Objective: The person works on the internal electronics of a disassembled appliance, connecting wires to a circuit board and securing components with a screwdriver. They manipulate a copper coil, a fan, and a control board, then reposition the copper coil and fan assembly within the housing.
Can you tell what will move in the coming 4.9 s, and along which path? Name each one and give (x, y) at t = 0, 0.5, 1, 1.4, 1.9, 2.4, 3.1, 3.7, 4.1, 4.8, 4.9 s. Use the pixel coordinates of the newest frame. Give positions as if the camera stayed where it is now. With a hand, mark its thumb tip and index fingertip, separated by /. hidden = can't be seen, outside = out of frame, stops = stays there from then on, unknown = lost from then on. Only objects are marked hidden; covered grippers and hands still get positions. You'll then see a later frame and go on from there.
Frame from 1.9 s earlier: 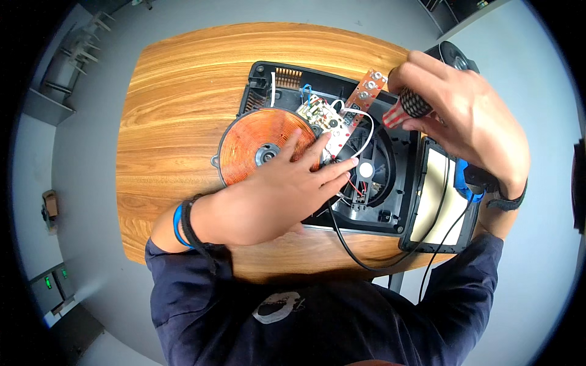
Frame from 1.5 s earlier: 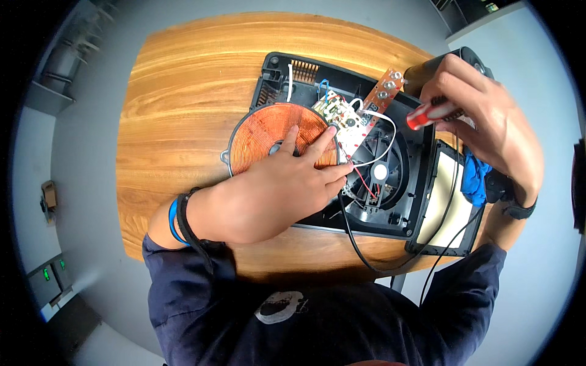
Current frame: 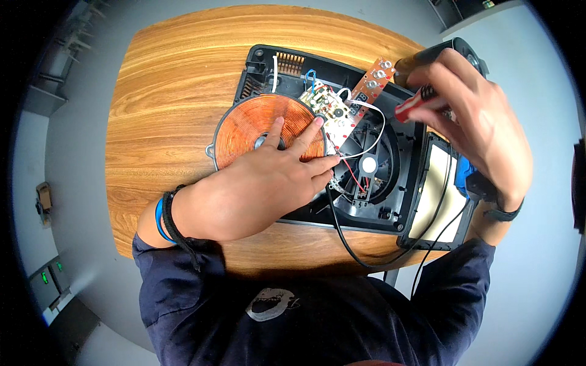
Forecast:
red and white screwdriver: (414, 105) (422, 113) (425, 121) (460, 126) (436, 151) (434, 157) hidden hidden hidden hidden hidden
long brown display control board: (362, 100) (362, 100) (362, 100) (362, 100) (362, 100) (362, 100) (362, 100) (355, 108) (351, 120) (384, 138) (386, 144)
round copper induction coil: (267, 142) (268, 141) (269, 140) (269, 141) (270, 141) (272, 141) (270, 145) (280, 147) (282, 149) (280, 154) (278, 154)
left hand: (286, 186)/(324, 167) (286, 189)/(327, 168) (288, 186)/(326, 169) (286, 183)/(326, 168) (260, 207)/(322, 171) (260, 201)/(320, 143) (236, 192)/(295, 118) (254, 200)/(297, 134) (262, 198)/(313, 138) (253, 202)/(300, 132) (250, 200)/(297, 131)
right hand: (422, 112)/(422, 89) (431, 109)/(436, 89) (436, 133)/(440, 101) (474, 147)/(486, 138) (443, 173)/(444, 154) (434, 162)/(444, 159) (396, 142)/(383, 92) (361, 134)/(332, 93) (357, 129)/(350, 102) (396, 150)/(387, 114) (397, 160)/(390, 125)

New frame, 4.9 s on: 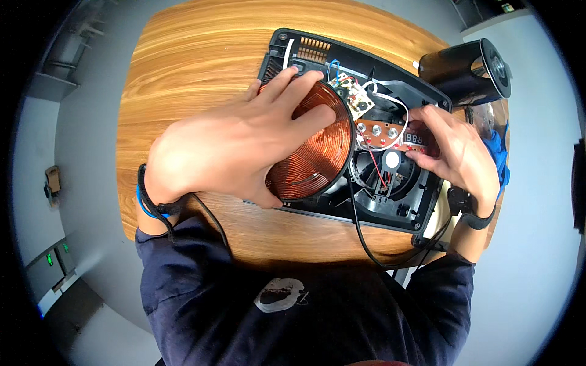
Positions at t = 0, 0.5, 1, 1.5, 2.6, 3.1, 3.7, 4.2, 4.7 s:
long brown display control board: (407, 138) (405, 153) (401, 150) (401, 150) (408, 135) (410, 136) (404, 148) (406, 141) (410, 134)
round copper induction coil: (298, 142) (295, 141) (292, 142) (293, 142) (292, 135) (292, 133) (286, 132) stops
left hand: (265, 189)/(319, 119) (254, 195)/(305, 125) (255, 196)/(302, 130) (256, 197)/(305, 133) (247, 189)/(313, 121) (254, 180)/(310, 112) (248, 185)/(295, 114) (253, 185)/(295, 115) (253, 183)/(298, 114)
right hand: (417, 155)/(412, 118) (422, 178)/(419, 148) (431, 168)/(428, 150) (432, 169)/(429, 149) (431, 153)/(439, 133) (437, 155)/(442, 136) (428, 172)/(432, 150) (434, 160)/(432, 135) (437, 147)/(434, 125)

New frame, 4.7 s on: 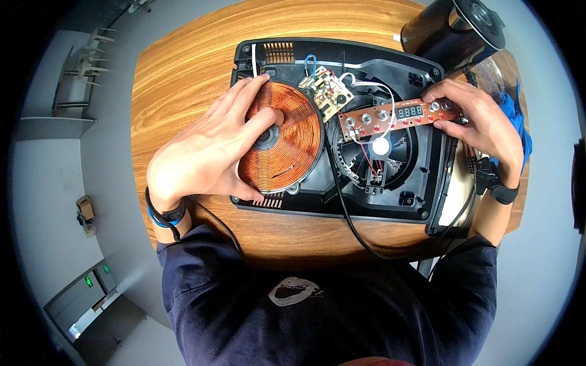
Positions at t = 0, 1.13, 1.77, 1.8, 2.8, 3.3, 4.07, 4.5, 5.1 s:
long brown display control board: (405, 114) (405, 115) (428, 126) (427, 129) (436, 136) (430, 134) (429, 136) (437, 137) (423, 134)
round copper induction coil: (271, 136) (271, 136) (272, 128) (271, 128) (279, 150) stops
small yellow circuit board: (329, 91) (329, 91) (329, 91) (329, 91) (329, 91) (331, 73) (324, 75) (330, 80) (332, 83)
left hand: (251, 189)/(275, 119) (251, 189)/(275, 119) (272, 230)/(304, 193) (272, 230)/(304, 193) (330, 155)/(359, 126) (356, 139)/(358, 124) (345, 131)/(344, 120) (344, 132)/(344, 121) (337, 135)/(352, 122)
right hand: (440, 123)/(430, 99) (441, 127)/(429, 95) (468, 131)/(457, 107) (468, 135)/(458, 112) (475, 152)/(476, 120) (471, 149)/(473, 120) (464, 158)/(466, 129) (471, 162)/(472, 130) (467, 149)/(465, 121)

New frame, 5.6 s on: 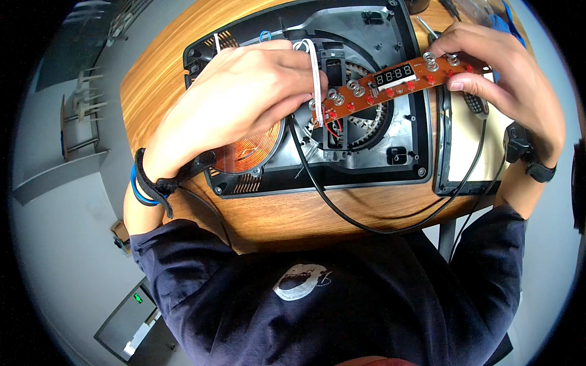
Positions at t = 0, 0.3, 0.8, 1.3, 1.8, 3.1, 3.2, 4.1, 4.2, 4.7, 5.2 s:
long brown display control board: (396, 80) (393, 77) (393, 74) (379, 68) (390, 55) (352, 80) (342, 86) (301, 149) (299, 147) (292, 142) (285, 133)
small yellow circuit board: (287, 56) (287, 58) (288, 60) (279, 55) (281, 62) (268, 68) (266, 68) (267, 80) (265, 80) (258, 78) (255, 80)
left hand: (299, 100)/(307, 91) (294, 97)/(300, 88) (286, 114)/(290, 101) (282, 109)/(291, 98) (283, 122)/(283, 102) (293, 100)/(290, 92) (296, 99)/(292, 91) (299, 124)/(286, 98) (295, 123)/(282, 96) (286, 125)/(287, 109) (279, 117)/(293, 108)
right hand: (456, 86)/(444, 50) (454, 84)/(442, 51) (454, 82)/(441, 48) (442, 87)/(430, 48) (452, 67)/(440, 29) (400, 70)/(369, 49) (385, 71)/(354, 50) (334, 94)/(301, 92) (335, 99)/(300, 101) (326, 102)/(302, 102) (328, 87)/(315, 81)

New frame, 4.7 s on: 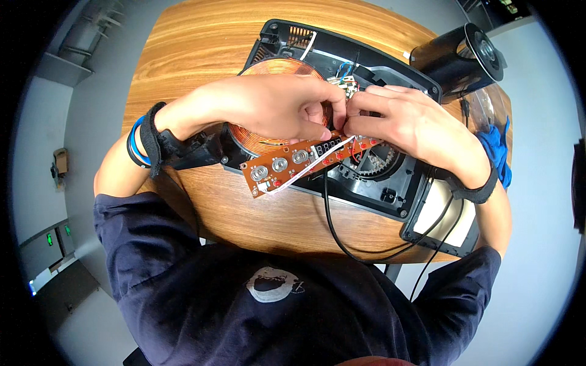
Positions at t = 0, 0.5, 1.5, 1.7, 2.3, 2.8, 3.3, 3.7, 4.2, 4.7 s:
long brown display control board: (322, 154) (325, 144) (356, 70) (347, 54) (304, 81) (325, 88) (390, 161) (416, 167) (423, 155) (414, 146)
small yellow circuit board: (346, 90) (348, 91) (367, 99) (370, 101) (370, 101) (370, 101) (370, 101) (362, 106) (354, 110) (351, 110)
black cooling fan assembly: (363, 154) (363, 154) (367, 134) (364, 133) (365, 132) (371, 134) (387, 133) (387, 133) (373, 136) (371, 136)
left hand: (326, 137)/(331, 124) (331, 128)/(341, 127) (332, 106)/(335, 98) (337, 89)/(342, 76) (302, 101)/(315, 89) (321, 84)/(325, 80) (352, 141)/(377, 138) (345, 122)/(376, 115) (330, 117)/(367, 98) (327, 110)/(363, 102)
right hand: (371, 137)/(353, 126) (380, 126)/(374, 116) (390, 115)/(381, 89) (402, 124)/(392, 96) (350, 162)/(355, 149) (367, 180)/(374, 153) (430, 182)/(426, 159) (459, 168)/(450, 148) (456, 146)/(447, 130) (439, 129)/(425, 112)

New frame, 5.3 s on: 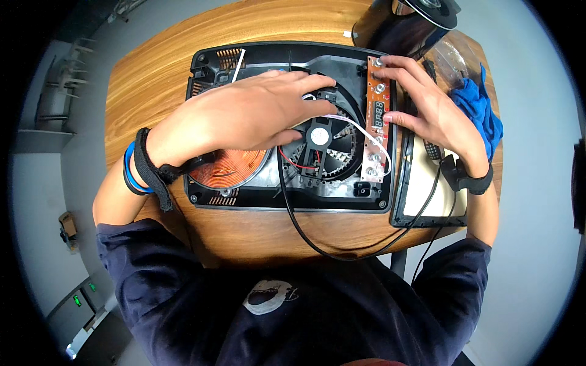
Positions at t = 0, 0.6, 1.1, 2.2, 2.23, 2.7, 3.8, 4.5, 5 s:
long brown display control board: (377, 119) (371, 125) (360, 121) (352, 121) (351, 121) (352, 120) (355, 122) (352, 124) (352, 127)
black cooling fan assembly: (320, 136) (315, 137) (307, 135) (306, 126) stops
black plastic appliance housing: (290, 126) (286, 128) (279, 130) stops
left hand: (291, 130)/(335, 110) (287, 137)/(325, 113) (274, 140)/(315, 109) (303, 135)/(346, 105) (305, 141)/(350, 111) (309, 168)/(360, 140) (316, 187)/(369, 153) (316, 191)/(361, 157) (313, 191)/(355, 159)
right hand: (387, 116)/(378, 73) (381, 122)/(370, 74) (372, 116)/(360, 77) (366, 108)/(345, 71) (365, 108)/(345, 72) (364, 111)/(352, 72) (466, 66)/(463, 61) (457, 82)/(456, 74) (458, 83)/(455, 79)

